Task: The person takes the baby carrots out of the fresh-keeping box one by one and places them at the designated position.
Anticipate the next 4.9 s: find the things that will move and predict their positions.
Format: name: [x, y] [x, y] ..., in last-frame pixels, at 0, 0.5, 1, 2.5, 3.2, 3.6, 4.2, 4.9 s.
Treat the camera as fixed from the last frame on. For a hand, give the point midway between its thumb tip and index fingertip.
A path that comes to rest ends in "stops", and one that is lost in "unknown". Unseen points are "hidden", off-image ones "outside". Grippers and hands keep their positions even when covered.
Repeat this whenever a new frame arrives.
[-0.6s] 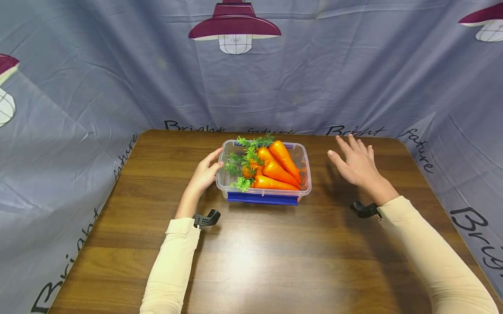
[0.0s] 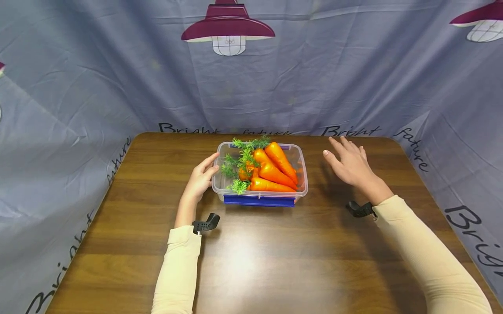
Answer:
orange carrot with green top: [281, 161] [281, 161] [281, 161] [277, 159] [280, 159] [286, 151] [302, 153] [321, 164]
right hand: [332, 143] [325, 142] [305, 136] [279, 152] [281, 148] [290, 140] [308, 138] [327, 150]

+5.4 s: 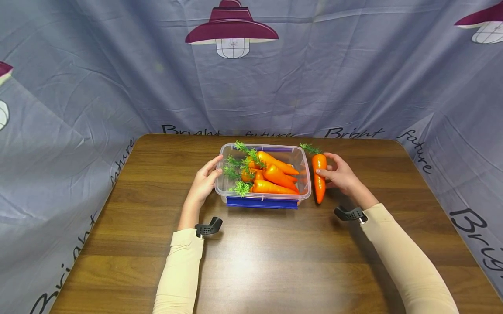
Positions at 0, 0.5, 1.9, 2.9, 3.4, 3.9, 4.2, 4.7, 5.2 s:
orange carrot with green top: [320, 176] [313, 178] [310, 180] [309, 174] stops
right hand: [325, 163] [318, 167] [321, 165] [298, 153] [284, 161] [277, 172] [277, 172] [276, 172] [277, 166]

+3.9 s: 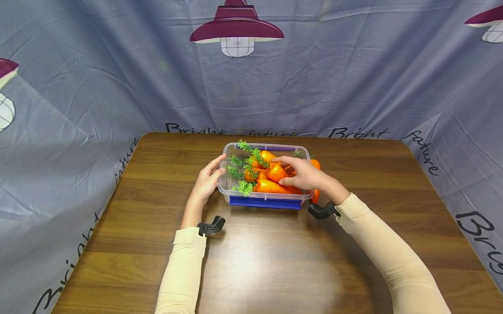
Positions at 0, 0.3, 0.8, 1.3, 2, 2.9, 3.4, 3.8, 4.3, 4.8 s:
orange carrot with green top: [281, 176] [281, 176] [281, 176] [282, 173] [298, 153] [334, 161] [335, 174] [331, 179] [326, 180] [325, 179]
right hand: [281, 172] [280, 172] [280, 172] [280, 166] [305, 139] [344, 147] [340, 161] [337, 165] [332, 167] [331, 166]

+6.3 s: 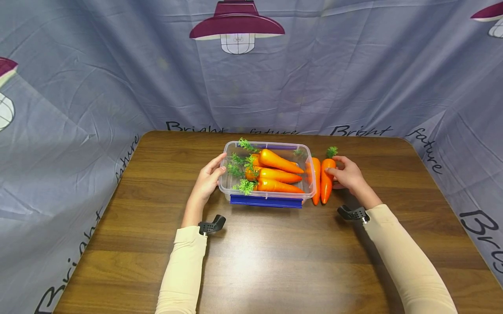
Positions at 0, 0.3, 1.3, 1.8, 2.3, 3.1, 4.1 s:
orange carrot with green top: [279, 161] [279, 161] [279, 161] [279, 161] [279, 161] [272, 160] [278, 151]
right hand: [335, 164] [336, 164] [338, 148] [317, 143] [290, 146] [268, 155] [272, 141]

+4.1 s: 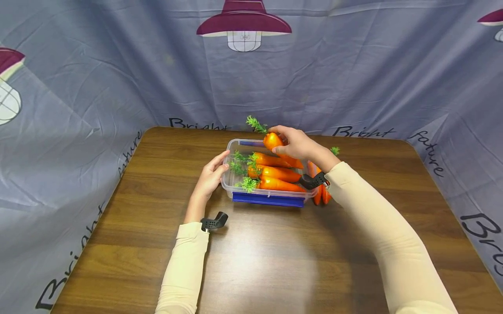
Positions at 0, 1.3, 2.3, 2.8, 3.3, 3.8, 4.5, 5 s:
orange carrot with green top: [281, 150] [353, 171] [342, 178] [341, 178] [343, 180] [347, 180] stops
right hand: [276, 140] [360, 154] [352, 165] [352, 166] [357, 164] [357, 150] [303, 150] [278, 175]

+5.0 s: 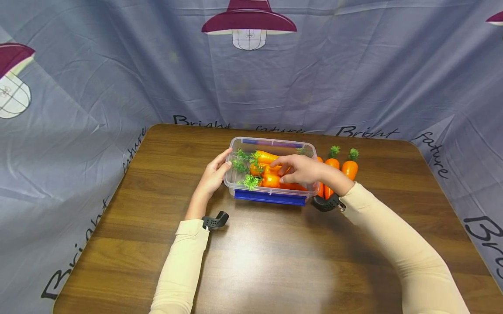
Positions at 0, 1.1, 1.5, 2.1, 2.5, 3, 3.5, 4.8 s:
orange carrot with green top: [280, 182] [278, 178] [302, 155] [352, 161] [367, 172] [366, 181] [359, 183] [362, 178]
right hand: [280, 174] [275, 173] [306, 139] [360, 145] [376, 159] [377, 169] [369, 170] [376, 166]

